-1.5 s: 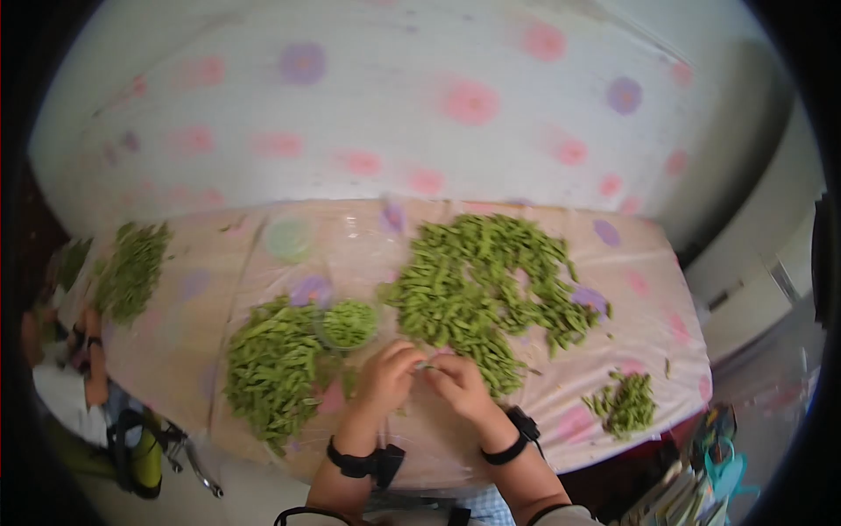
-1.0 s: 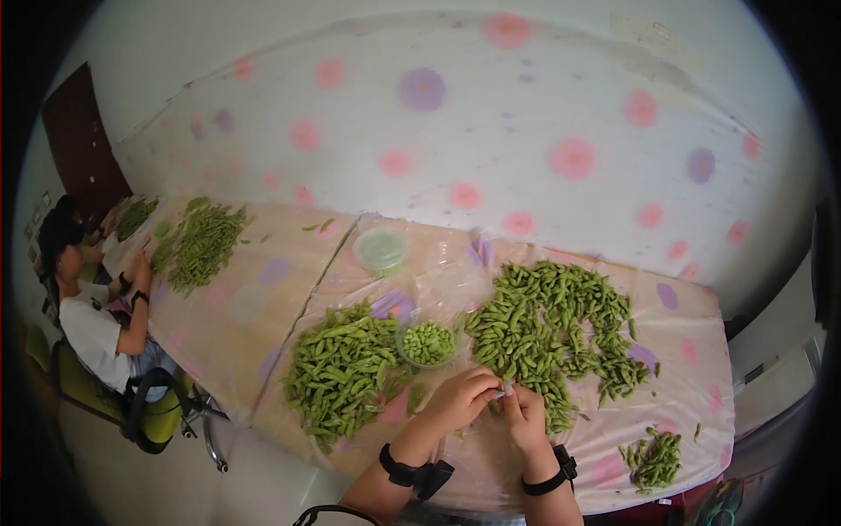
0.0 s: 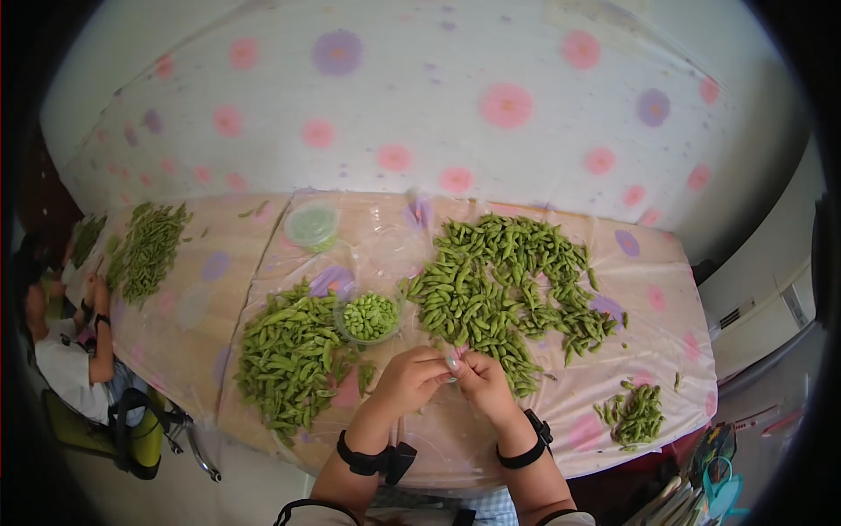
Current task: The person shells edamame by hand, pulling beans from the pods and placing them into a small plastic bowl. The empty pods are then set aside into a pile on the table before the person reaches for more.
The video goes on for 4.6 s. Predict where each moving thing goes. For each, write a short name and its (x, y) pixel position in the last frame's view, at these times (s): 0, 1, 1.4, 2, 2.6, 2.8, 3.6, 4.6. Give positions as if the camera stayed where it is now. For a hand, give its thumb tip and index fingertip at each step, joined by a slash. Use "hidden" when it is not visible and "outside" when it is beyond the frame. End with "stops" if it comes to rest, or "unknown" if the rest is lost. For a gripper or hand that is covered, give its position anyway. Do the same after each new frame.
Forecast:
green edamame pod: (452, 372) (421, 344) (406, 367) (441, 366) (447, 368) (449, 372) (446, 363) (451, 356)
left hand: (450, 376)/(452, 367) (418, 345)/(427, 350) (390, 362)/(410, 348) (443, 363)/(444, 366) (443, 366)/(444, 361) (443, 372)/(444, 365) (450, 365)/(449, 363) (450, 358)/(454, 361)
right hand: (447, 364)/(458, 383) (434, 384)/(451, 384) (423, 381)/(417, 368) (448, 365)/(454, 362) (453, 355)/(448, 379) (454, 361)/(453, 387) (449, 364)/(456, 373) (453, 360)/(456, 370)

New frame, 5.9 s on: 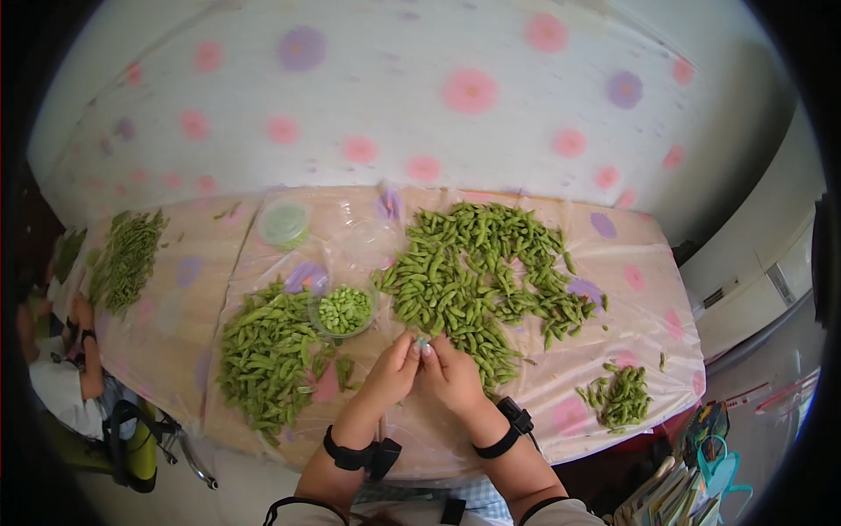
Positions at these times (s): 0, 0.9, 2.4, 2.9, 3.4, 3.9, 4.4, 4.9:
green edamame pod: (422, 341) (437, 343) (429, 352) (426, 346) (448, 343) (433, 346) (418, 348) (416, 352)
left hand: (420, 344)/(424, 340) (428, 354)/(425, 351) (388, 331)/(385, 311) (420, 346)/(429, 337) (418, 342)/(428, 340) (436, 364)/(433, 371) (418, 347)/(425, 349) (416, 347)/(422, 350)
right hand: (425, 349)/(429, 353) (437, 343)/(443, 354) (427, 356)/(433, 365) (427, 352)/(429, 359) (456, 340)/(451, 355) (414, 362)/(397, 347) (420, 354)/(418, 335) (417, 359)/(414, 331)

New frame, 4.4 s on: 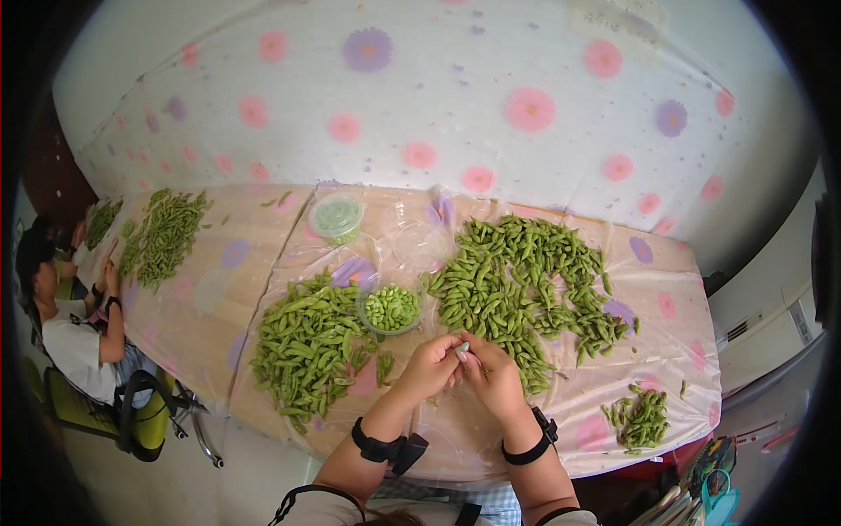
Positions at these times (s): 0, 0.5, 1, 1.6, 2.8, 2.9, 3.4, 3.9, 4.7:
left hand: (463, 350)/(468, 353) (462, 350)/(466, 353) (470, 353)/(476, 356) (464, 351)/(465, 355) (385, 319)/(385, 311) (382, 316)/(384, 308) (324, 331)/(323, 319) (324, 349)/(320, 330) (432, 380)/(430, 370)
right hand: (464, 357)/(465, 338) (461, 362)/(461, 334) (471, 355)/(466, 338) (483, 346)/(484, 338) (434, 321)/(435, 312) (420, 308)/(419, 299) (390, 303)/(385, 288) (503, 340)/(496, 330) (494, 339)/(490, 326)

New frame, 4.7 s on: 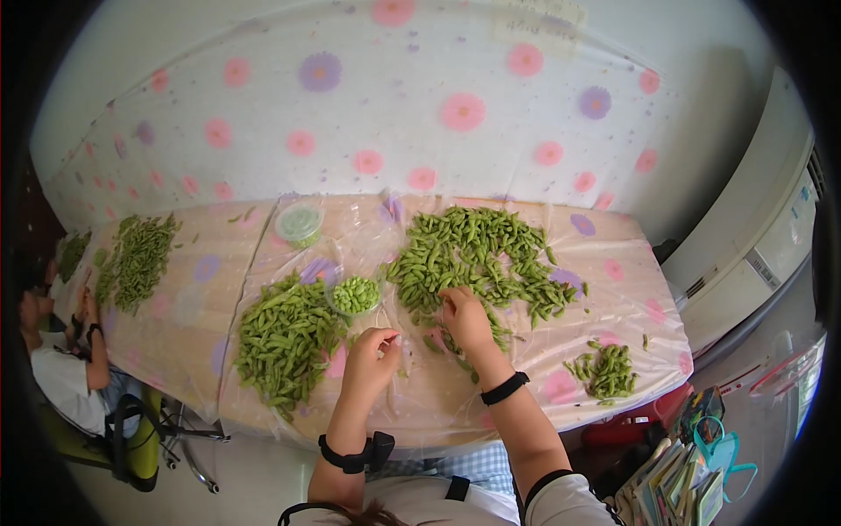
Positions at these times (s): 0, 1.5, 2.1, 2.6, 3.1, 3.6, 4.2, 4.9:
green edamame pod: hidden (413, 331) (414, 332) (414, 349) (417, 346) (412, 332) (394, 331) (394, 350)
left hand: (398, 343)/(395, 335) (413, 334)/(415, 325) (411, 331)/(407, 328) (410, 344)/(410, 353) (413, 335)/(418, 351) (407, 326)/(420, 351) (384, 320)/(403, 340) (387, 329)/(387, 364)
right hand: (448, 307)/(444, 297) (421, 341)/(417, 330) (425, 342)/(423, 333) (424, 350)/(421, 341) (420, 354)/(424, 353) (412, 335)/(420, 345) (398, 332)/(405, 341) (404, 344)/(408, 360)

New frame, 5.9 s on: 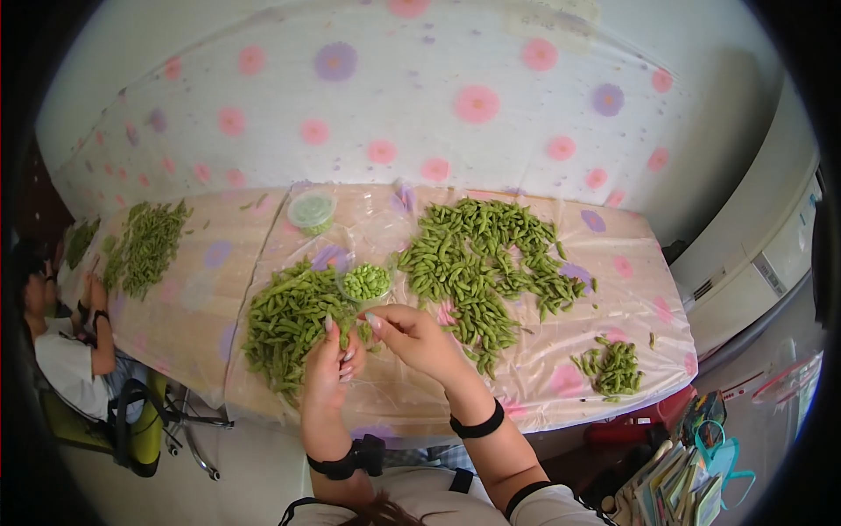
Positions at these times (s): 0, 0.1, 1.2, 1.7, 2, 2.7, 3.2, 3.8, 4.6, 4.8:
green edamame pod: (346, 334) (358, 335) (394, 342) (400, 330) (399, 325) (398, 327) (396, 336) (400, 329) (392, 353) (391, 354)
left hand: (327, 318)/(345, 358) (341, 318)/(366, 352) (386, 328)/(399, 328) (390, 321)/(410, 334) (389, 321)/(404, 327) (389, 320)/(402, 342) (385, 327)/(394, 354) (396, 326)/(396, 324) (389, 340)/(394, 345) (388, 342)/(396, 346)
right hand: (375, 326)/(363, 313) (377, 340)/(365, 323) (407, 350)/(394, 329) (407, 340)/(398, 320) (406, 339)/(402, 324) (407, 339)/(406, 332) (409, 343)/(409, 335) (408, 340)/(414, 337) (407, 357)/(406, 355) (407, 356)/(402, 358)

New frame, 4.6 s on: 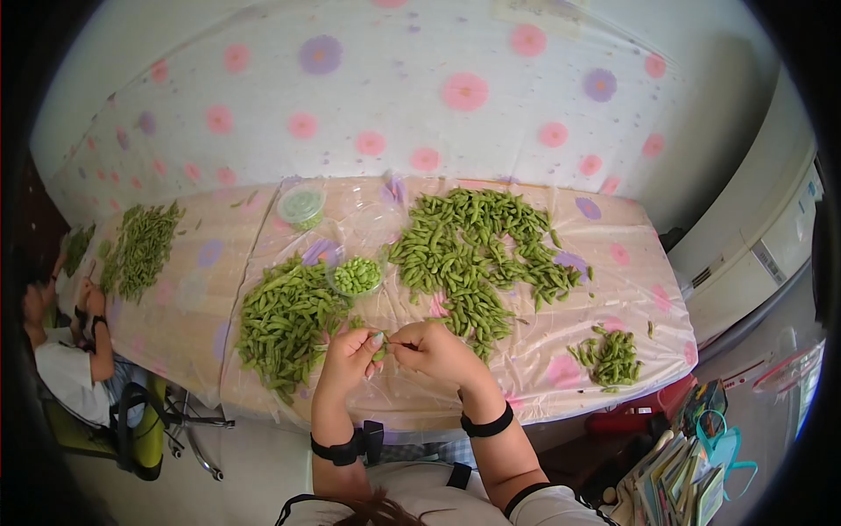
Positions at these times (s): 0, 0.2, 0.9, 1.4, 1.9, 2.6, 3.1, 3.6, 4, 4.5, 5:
green edamame pod: (381, 347) (381, 349) (377, 338) (366, 348) (364, 352) (381, 327) (383, 329) (360, 326) stops
left hand: (378, 334)/(384, 340) (377, 336)/(385, 340) (374, 332)/(383, 344) (361, 330)/(377, 335) (359, 334)/(371, 346) (393, 321)/(391, 316) (371, 327)/(380, 325) (357, 321)/(357, 312) (352, 320)/(360, 308) (346, 319)/(355, 311) (351, 323)/(354, 319)
right hand: (396, 351)/(395, 350) (397, 350)/(392, 353) (382, 342)/(393, 348) (368, 332)/(380, 334) (365, 328)/(375, 342) (405, 311)/(412, 325) (398, 313)/(402, 336) (375, 335)/(363, 313) (372, 332)/(372, 318) (369, 331)/(367, 319) (370, 281)/(370, 256)

